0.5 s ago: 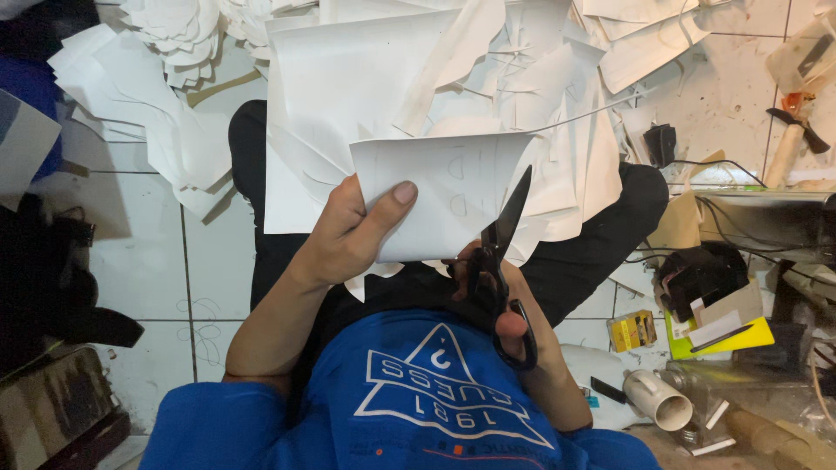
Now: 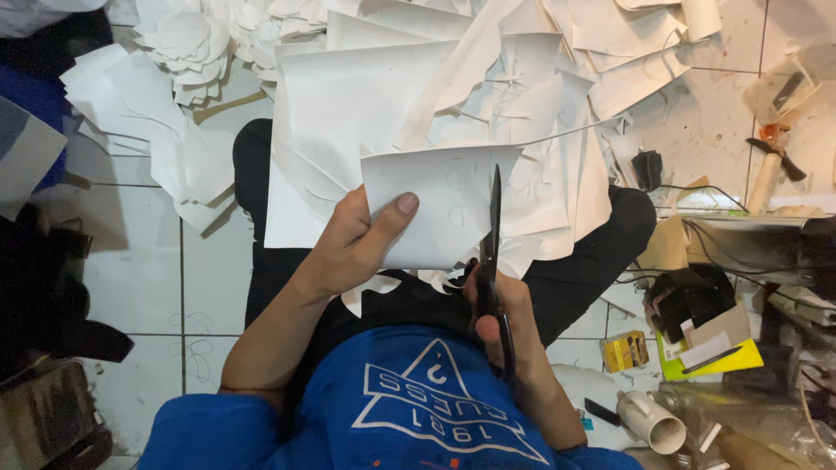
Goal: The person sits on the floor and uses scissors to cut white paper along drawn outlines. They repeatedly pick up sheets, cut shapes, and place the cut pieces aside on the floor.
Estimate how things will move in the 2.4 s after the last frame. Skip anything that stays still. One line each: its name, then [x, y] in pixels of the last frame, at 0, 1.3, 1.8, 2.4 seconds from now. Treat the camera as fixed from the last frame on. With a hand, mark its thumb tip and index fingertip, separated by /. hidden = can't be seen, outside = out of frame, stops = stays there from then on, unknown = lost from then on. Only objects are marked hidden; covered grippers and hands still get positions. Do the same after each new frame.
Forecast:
black scissors: [491, 272] [483, 294] stops
white paper piece with pencil marks: [435, 206] [403, 233] [402, 240] [406, 240]
left hand: [414, 195]/[433, 212] [426, 213]/[423, 212] [434, 220]/[440, 213] [431, 223]/[435, 220]
right hand: [488, 353]/[469, 313] [487, 369]/[454, 303] [493, 366]/[453, 305] [491, 368]/[478, 330]

